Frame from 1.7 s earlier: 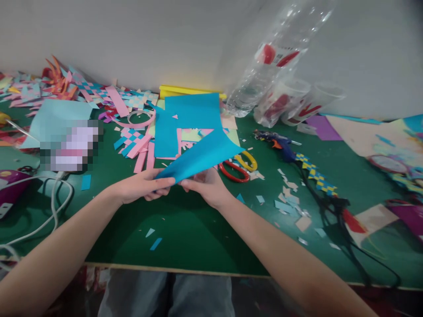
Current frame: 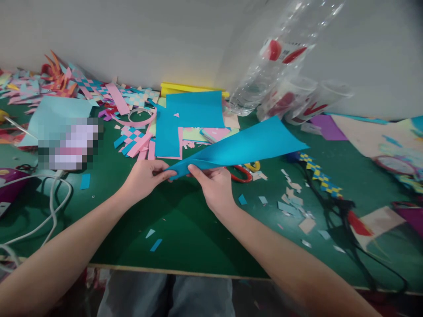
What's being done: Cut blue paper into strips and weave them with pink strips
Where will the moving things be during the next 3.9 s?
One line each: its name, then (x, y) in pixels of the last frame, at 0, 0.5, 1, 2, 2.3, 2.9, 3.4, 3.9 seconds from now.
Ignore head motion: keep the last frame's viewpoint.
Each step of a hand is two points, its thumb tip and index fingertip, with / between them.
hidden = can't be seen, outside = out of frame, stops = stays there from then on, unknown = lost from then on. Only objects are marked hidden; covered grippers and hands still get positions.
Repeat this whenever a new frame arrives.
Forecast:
blue paper strip: (234, 150) (231, 147) (237, 146) (235, 146) (237, 146) (236, 145) (234, 145) (238, 142)
smartphone: (75, 145) (75, 145) (75, 145) (77, 136) (76, 141) (76, 139) (78, 140) (76, 145)
left hand: (178, 172)/(171, 181) (175, 172)/(174, 182) (177, 171)/(180, 178) (99, 132)/(60, 117) (96, 149)/(56, 135) (93, 148)/(53, 124) (98, 147)/(63, 125) (191, 166)/(185, 164)
right hand: (188, 165)/(187, 169) (189, 165)/(189, 167) (190, 163)/(191, 168) (191, 161)/(192, 168) (190, 163)/(193, 174) (191, 163)/(193, 174) (190, 163)/(193, 176) (195, 158)/(196, 167)

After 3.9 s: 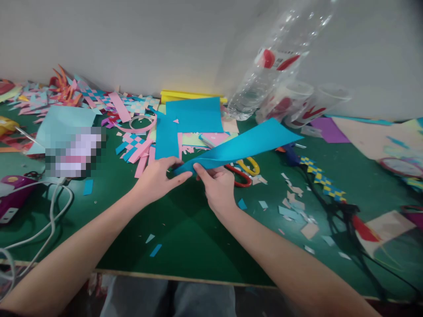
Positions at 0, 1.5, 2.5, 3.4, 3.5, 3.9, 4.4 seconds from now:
blue paper strip: (235, 148) (219, 157) (207, 160) (168, 152) (166, 157) (158, 166) (157, 166)
left hand: (190, 171)/(185, 169) (180, 176)/(175, 176) (175, 170)/(171, 176) (152, 145)/(150, 158) (172, 160)/(165, 167) (179, 167)/(173, 174) (180, 166)/(174, 171)
right hand: (193, 164)/(195, 172) (193, 165)/(195, 167) (205, 154)/(204, 157) (200, 160)/(199, 161) (196, 164)/(196, 165) (191, 168)/(193, 174) (190, 168)/(195, 175)

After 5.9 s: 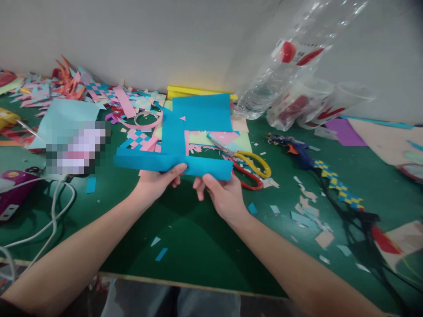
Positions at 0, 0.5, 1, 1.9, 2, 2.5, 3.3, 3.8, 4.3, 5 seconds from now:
blue paper strip: (175, 164) (184, 174) (166, 162) (215, 159) (218, 158) (204, 163) (191, 153) (181, 159) (161, 184) (156, 184)
left hand: (189, 165)/(180, 177) (196, 172)/(187, 192) (184, 159)/(177, 179) (139, 128)/(139, 159) (137, 128)/(140, 156) (168, 149)/(164, 152) (159, 143)/(153, 156) (127, 128)/(122, 120) (187, 180)/(191, 172) (183, 180)/(188, 175)
right hand: (201, 173)/(200, 183) (195, 176)/(204, 200) (215, 164)/(212, 187) (220, 160)/(220, 185) (226, 157)/(221, 182) (212, 164)/(204, 180) (226, 153)/(230, 171) (212, 161)/(215, 174) (221, 156)/(218, 151) (235, 166)/(241, 159)

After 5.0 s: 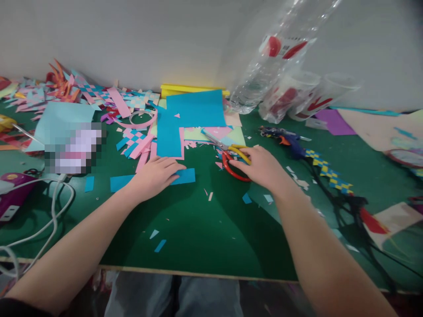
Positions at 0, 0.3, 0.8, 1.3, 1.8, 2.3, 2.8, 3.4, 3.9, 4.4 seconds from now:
blue paper strip: (153, 180) (150, 176) (143, 173) (146, 173) (147, 174) (147, 175) (147, 176) (153, 179) (177, 171) (177, 171)
red and yellow handled scissors: (230, 153) (231, 151) (227, 154) (221, 171) (222, 173) (223, 175) (215, 173) (215, 174) (221, 171) (215, 171)
left hand: (178, 174)/(184, 170) (173, 167)/(180, 163) (162, 159)/(171, 155) (169, 161)/(177, 158) (169, 164)/(181, 164) (177, 175)/(183, 168) (174, 171)/(189, 166) (174, 168)/(191, 166) (175, 172)/(190, 173) (164, 171)/(190, 166)
right hand: (229, 160)/(235, 153) (231, 159)/(236, 146) (224, 170)/(226, 149) (221, 183)/(216, 163) (224, 185)/(216, 166) (229, 184)/(220, 168) (222, 183)/(213, 165) (220, 185)/(212, 169) (226, 183)/(218, 167) (222, 182)/(215, 167)

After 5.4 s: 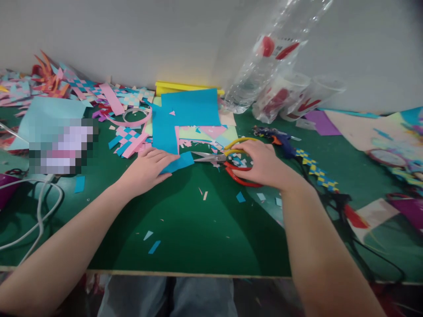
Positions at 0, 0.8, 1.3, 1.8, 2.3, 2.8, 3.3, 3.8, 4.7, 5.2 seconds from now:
blue paper strip: (172, 165) (166, 167) (168, 174) (168, 174) (168, 175) (168, 175) (169, 175) (169, 176) (170, 170) (170, 170)
red and yellow handled scissors: (226, 158) (223, 165) (210, 174) (212, 171) (214, 170) (213, 171) stops
left hand: (171, 171)/(179, 158) (166, 161)/(176, 149) (170, 168)/(182, 156) (171, 171)/(183, 157) (171, 171)/(183, 157) (171, 172)/(183, 158) (173, 171)/(185, 159) (174, 171)/(186, 160) (167, 177)/(177, 157) (167, 176)/(177, 157)
right hand: (228, 169)/(228, 154) (228, 177)/(223, 159) (218, 182)/(209, 167) (220, 179)/(211, 166) (222, 176)/(213, 165) (219, 180)/(212, 168) (217, 182)/(209, 169) (216, 181)/(209, 170) (220, 182)/(212, 169) (216, 181)/(210, 168)

